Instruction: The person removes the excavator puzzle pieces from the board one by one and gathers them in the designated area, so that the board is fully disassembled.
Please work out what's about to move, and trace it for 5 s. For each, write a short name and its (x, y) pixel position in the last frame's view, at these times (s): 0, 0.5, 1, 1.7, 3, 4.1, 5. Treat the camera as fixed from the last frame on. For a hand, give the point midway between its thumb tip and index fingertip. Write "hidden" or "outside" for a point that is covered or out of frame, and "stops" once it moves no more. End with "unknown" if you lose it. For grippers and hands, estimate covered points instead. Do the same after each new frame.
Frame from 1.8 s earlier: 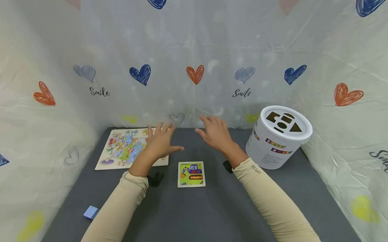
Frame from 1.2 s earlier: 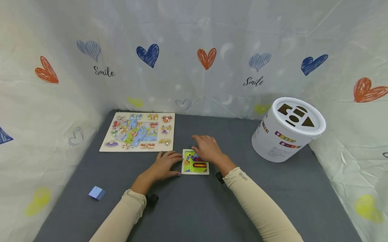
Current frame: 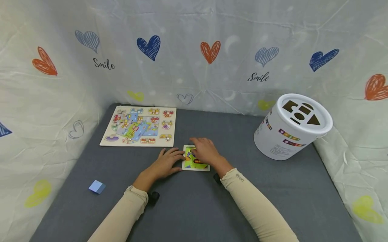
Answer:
green corner puzzle piece with excavator arm: (189, 150) (189, 150) (188, 150) (189, 149) (215, 150) hidden hidden
right hand: (189, 145) (188, 149) (188, 150) (188, 149) (215, 147) (192, 152) (194, 151)

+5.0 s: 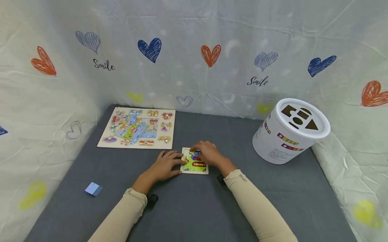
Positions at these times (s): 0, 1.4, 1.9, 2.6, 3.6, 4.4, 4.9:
puzzle piece with purple cab roof: (195, 153) (197, 152) (207, 147) (223, 154) (221, 154) hidden hidden
right hand: (193, 153) (192, 149) (207, 145) (222, 150) (216, 150) (199, 154) (200, 151)

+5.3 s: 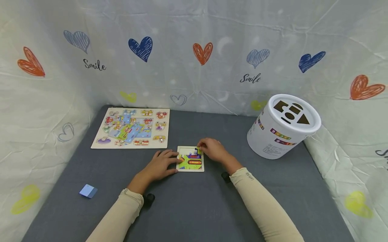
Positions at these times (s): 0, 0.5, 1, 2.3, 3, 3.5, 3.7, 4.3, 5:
green corner puzzle piece with cab window: (199, 150) (218, 146) (230, 151) hidden (228, 152) stops
green puzzle piece with excavator bucket: (183, 158) (183, 158) (183, 158) (183, 158) (183, 158) (185, 158) (185, 158) (185, 157) (206, 153)
right hand: (197, 148) (216, 145) (229, 149) (204, 147) (184, 157) (184, 157) (185, 157) (184, 155) (206, 150)

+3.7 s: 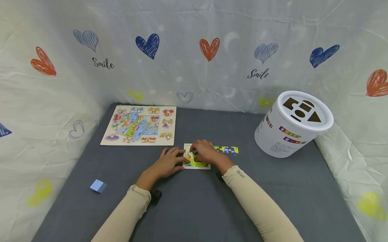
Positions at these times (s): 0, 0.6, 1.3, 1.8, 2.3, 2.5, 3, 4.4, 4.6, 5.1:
green puzzle piece with excavator bucket: (191, 155) (191, 155) (212, 151) (216, 157) stops
purple and red puzzle piece with excavator body: (197, 156) (197, 156) (197, 156) (197, 156) (197, 156) (197, 156) (198, 155) (213, 152) (222, 151) (226, 158)
right hand: (190, 155) (190, 153) (212, 148) (215, 154) (215, 153) (208, 152) (196, 152) (211, 148) (222, 149) (225, 153)

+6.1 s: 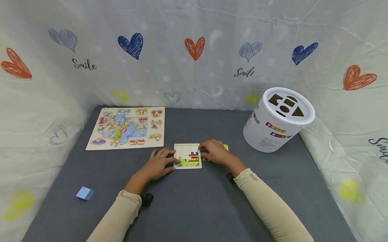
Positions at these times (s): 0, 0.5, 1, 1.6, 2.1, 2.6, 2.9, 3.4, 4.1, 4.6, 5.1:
puzzle piece with excavator rear and red track: (195, 156) (195, 156) (194, 155) (195, 156) (196, 157) (201, 150) (217, 146) (226, 156) stops
right hand: (198, 152) (194, 155) (194, 155) (194, 157) (193, 158) (198, 152) (214, 146) (225, 157) (225, 157) (196, 156) (180, 160)

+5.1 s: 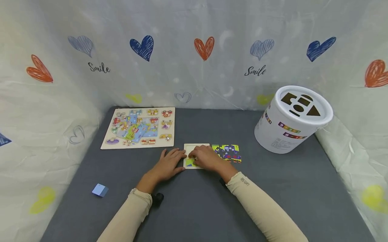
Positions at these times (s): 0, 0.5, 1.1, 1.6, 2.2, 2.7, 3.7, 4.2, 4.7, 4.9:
green corner puzzle piece with blue patch: (189, 163) (189, 162) (190, 163) (209, 159) (218, 167) stops
green edge puzzle piece with track bottom: (196, 165) (196, 165) (196, 165) (196, 165) (196, 165) (196, 165) (198, 162) (199, 163) (205, 160) (215, 160)
right hand: (189, 160) (190, 159) (188, 158) (208, 154) (215, 161) (208, 158) (199, 161) (197, 160) (205, 157) (215, 156)

